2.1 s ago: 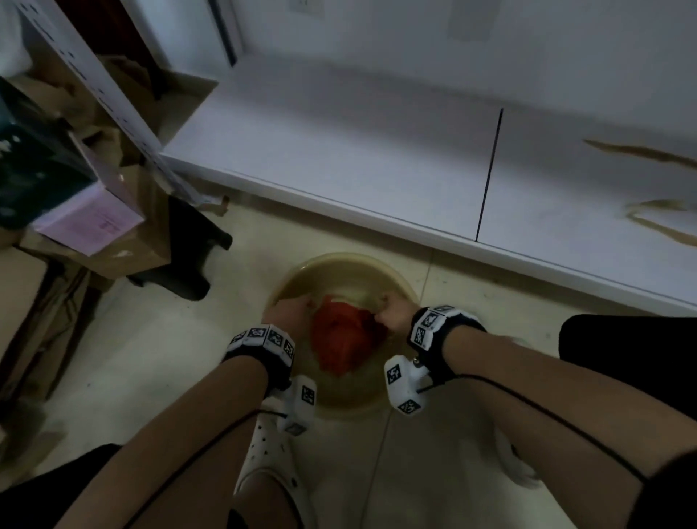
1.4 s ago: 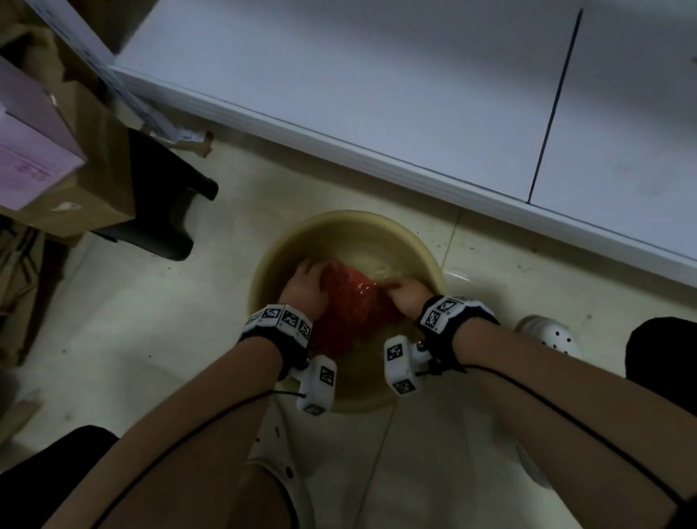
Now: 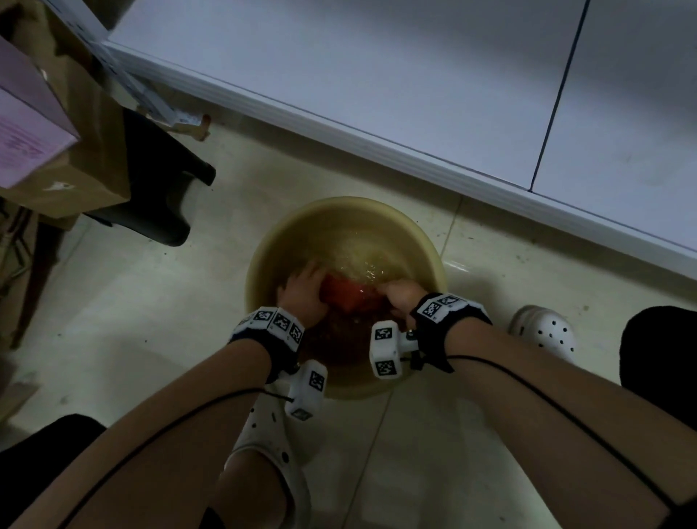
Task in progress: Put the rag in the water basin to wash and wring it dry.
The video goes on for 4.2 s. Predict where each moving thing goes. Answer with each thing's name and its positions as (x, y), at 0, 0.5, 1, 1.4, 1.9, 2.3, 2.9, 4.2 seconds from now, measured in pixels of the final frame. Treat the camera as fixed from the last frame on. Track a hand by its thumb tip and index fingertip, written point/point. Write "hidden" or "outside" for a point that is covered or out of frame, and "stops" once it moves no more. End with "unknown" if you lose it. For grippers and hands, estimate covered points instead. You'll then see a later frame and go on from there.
red-orange cloth rag: (348, 297) (381, 297) (349, 288) (345, 300) (375, 294) (352, 286) (352, 292) (335, 282)
left hand: (327, 305)/(330, 268) (387, 280)/(388, 296) (323, 297)/(326, 293) (319, 299)/(326, 270) (390, 289)/(390, 296) (318, 278)/(309, 270) (333, 300)/(333, 287) (285, 265)/(314, 243)
right hand: (372, 293)/(375, 294) (379, 279)/(368, 290) (369, 280)/(362, 282) (367, 297)/(368, 300) (385, 277)/(368, 282) (377, 283)/(379, 280) (380, 275)/(375, 265) (333, 270)/(325, 260)

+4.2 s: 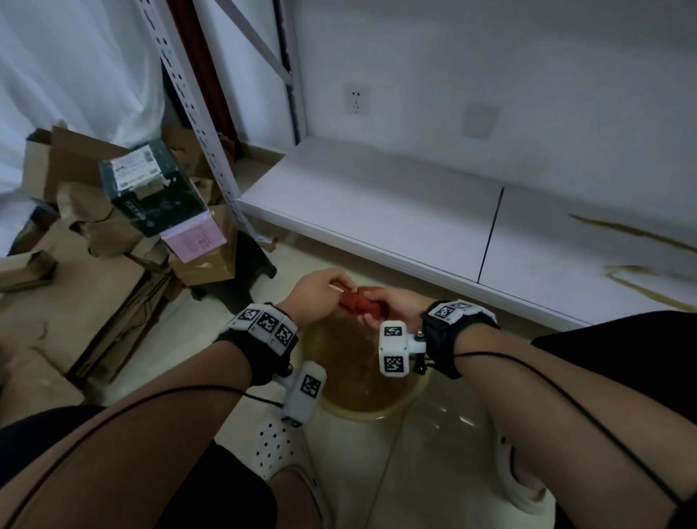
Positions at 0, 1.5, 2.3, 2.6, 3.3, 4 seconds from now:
red-orange cloth rag: (363, 304) (359, 304) (375, 302) (371, 300) (376, 294) (371, 234)
left hand: (341, 292)/(354, 284) (354, 312)/(357, 314) (366, 315)/(378, 294) (364, 304)/(370, 296) (373, 314)/(385, 286) (336, 196)/(349, 220)
right hand: (362, 296)/(357, 297) (363, 313)/(362, 312) (373, 309)/(368, 316) (372, 306)/(368, 303) (381, 305)/(379, 293) (401, 251)/(395, 254)

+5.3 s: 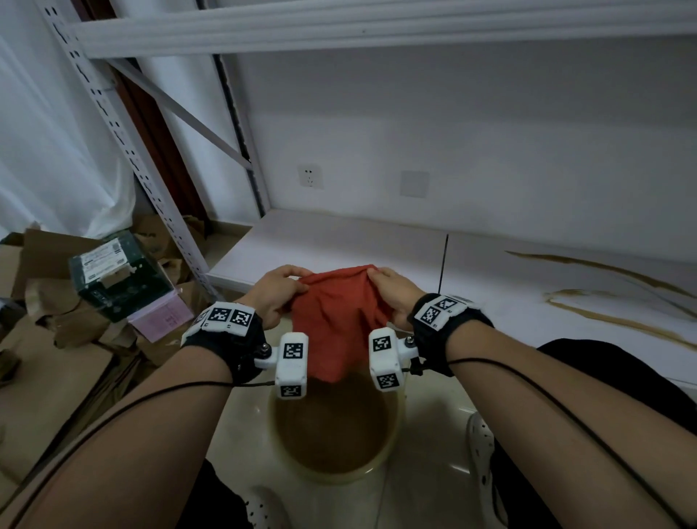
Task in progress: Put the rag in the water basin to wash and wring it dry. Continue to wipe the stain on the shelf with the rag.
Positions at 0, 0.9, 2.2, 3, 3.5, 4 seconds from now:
red-orange cloth rag: (338, 319) (350, 322) (468, 330) (551, 284) (536, 288) (580, 311)
left hand: (304, 291)/(312, 278) (308, 302)/(302, 288) (458, 279)/(458, 295) (549, 256)/(545, 264) (525, 260)/(535, 258) (534, 292)/(536, 289)
right hand: (363, 268)/(359, 279) (388, 299)/(381, 293) (487, 292)/(482, 306) (558, 284)/(550, 254) (537, 289)/(531, 265) (589, 310)/(567, 300)

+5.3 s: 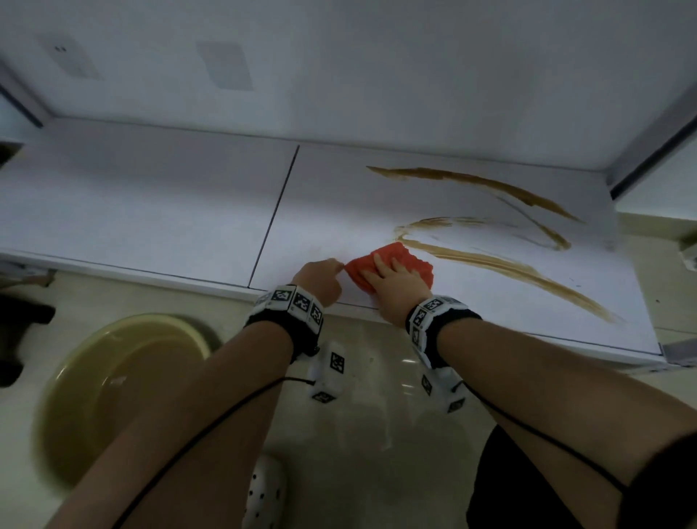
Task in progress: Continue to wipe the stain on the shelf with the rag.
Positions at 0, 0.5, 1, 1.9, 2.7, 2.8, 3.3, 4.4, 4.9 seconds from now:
red-orange cloth rag: (390, 268) (398, 246) (390, 248) (447, 243) (456, 250) (454, 257) (370, 250) (325, 242) (398, 248)
left hand: (328, 282)/(340, 272) (336, 274)/(341, 263) (335, 268)/(336, 260) (368, 280)/(356, 277) (366, 265)/(358, 268) (360, 263)/(352, 264) (301, 229)/(292, 228) (279, 225)/(279, 229) (309, 230)/(308, 229)
right hand: (378, 296)/(360, 267) (397, 276)/(375, 249) (396, 276)/(362, 248) (436, 284)/(428, 264) (454, 276)/(445, 245) (453, 283)/(436, 251) (379, 275)/(348, 258) (329, 265)/(295, 250) (405, 272)/(374, 248)

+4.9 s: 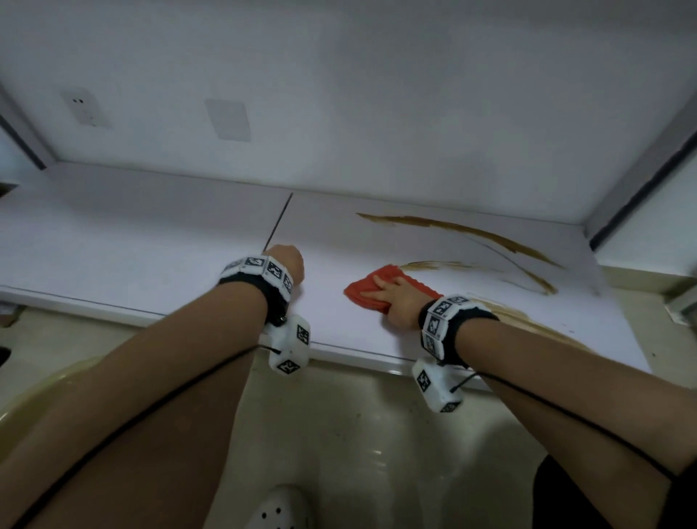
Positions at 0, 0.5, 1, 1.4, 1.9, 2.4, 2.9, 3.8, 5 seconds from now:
red-orange cloth rag: (386, 289) (401, 304) (443, 330) (483, 316) (456, 310) (467, 317) (510, 320) (470, 321) (535, 331)
left hand: (296, 269)/(294, 270) (353, 287)/(359, 290) (391, 312)/(393, 316) (394, 317)/(395, 319) (400, 312)/(397, 314) (402, 310)/(398, 314) (403, 308)/(401, 313) (411, 303)/(408, 305) (435, 313)/(435, 315)
right hand: (393, 314)/(361, 289) (395, 329)/(366, 307) (422, 347)/(404, 329) (468, 341)/(447, 310) (448, 337)/(420, 305) (460, 344)/(430, 312) (494, 344)/(484, 303) (463, 353)/(434, 317) (520, 362)/(496, 315)

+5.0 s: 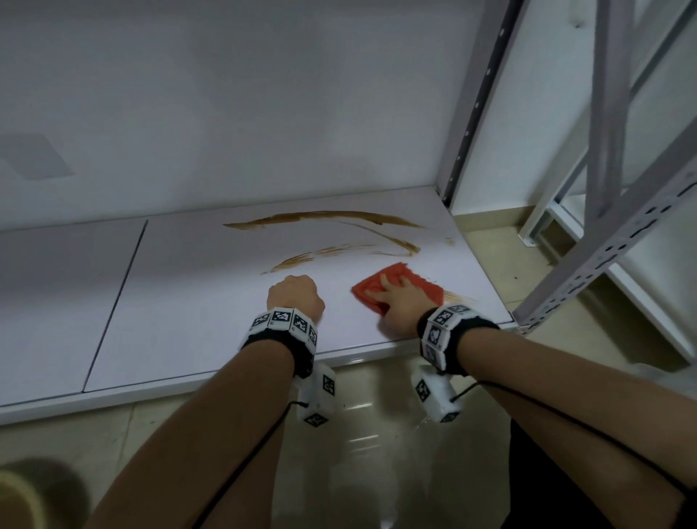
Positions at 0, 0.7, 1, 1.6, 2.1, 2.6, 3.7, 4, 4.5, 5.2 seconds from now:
red-orange cloth rag: (395, 290) (437, 293) (389, 292) (379, 292) (445, 285) (435, 279) (413, 264) (426, 268) (371, 278) (363, 279)
left hand: (306, 302)/(310, 304) (310, 301)/(310, 309) (311, 299)/(311, 304) (313, 297)/(310, 304) (310, 297)/(309, 306) (310, 296)/(310, 304) (310, 287)/(310, 294) (306, 294)/(304, 303) (303, 295)/(307, 295) (303, 294)/(310, 287)
right hand: (388, 323)/(363, 286) (420, 327)/(412, 280) (389, 328)/(363, 287) (383, 327)/(356, 290) (426, 316)/(414, 272) (419, 305)/(413, 270) (400, 288)/(393, 252) (414, 279)/(401, 254) (374, 304)/(349, 276) (364, 307)/(338, 278)

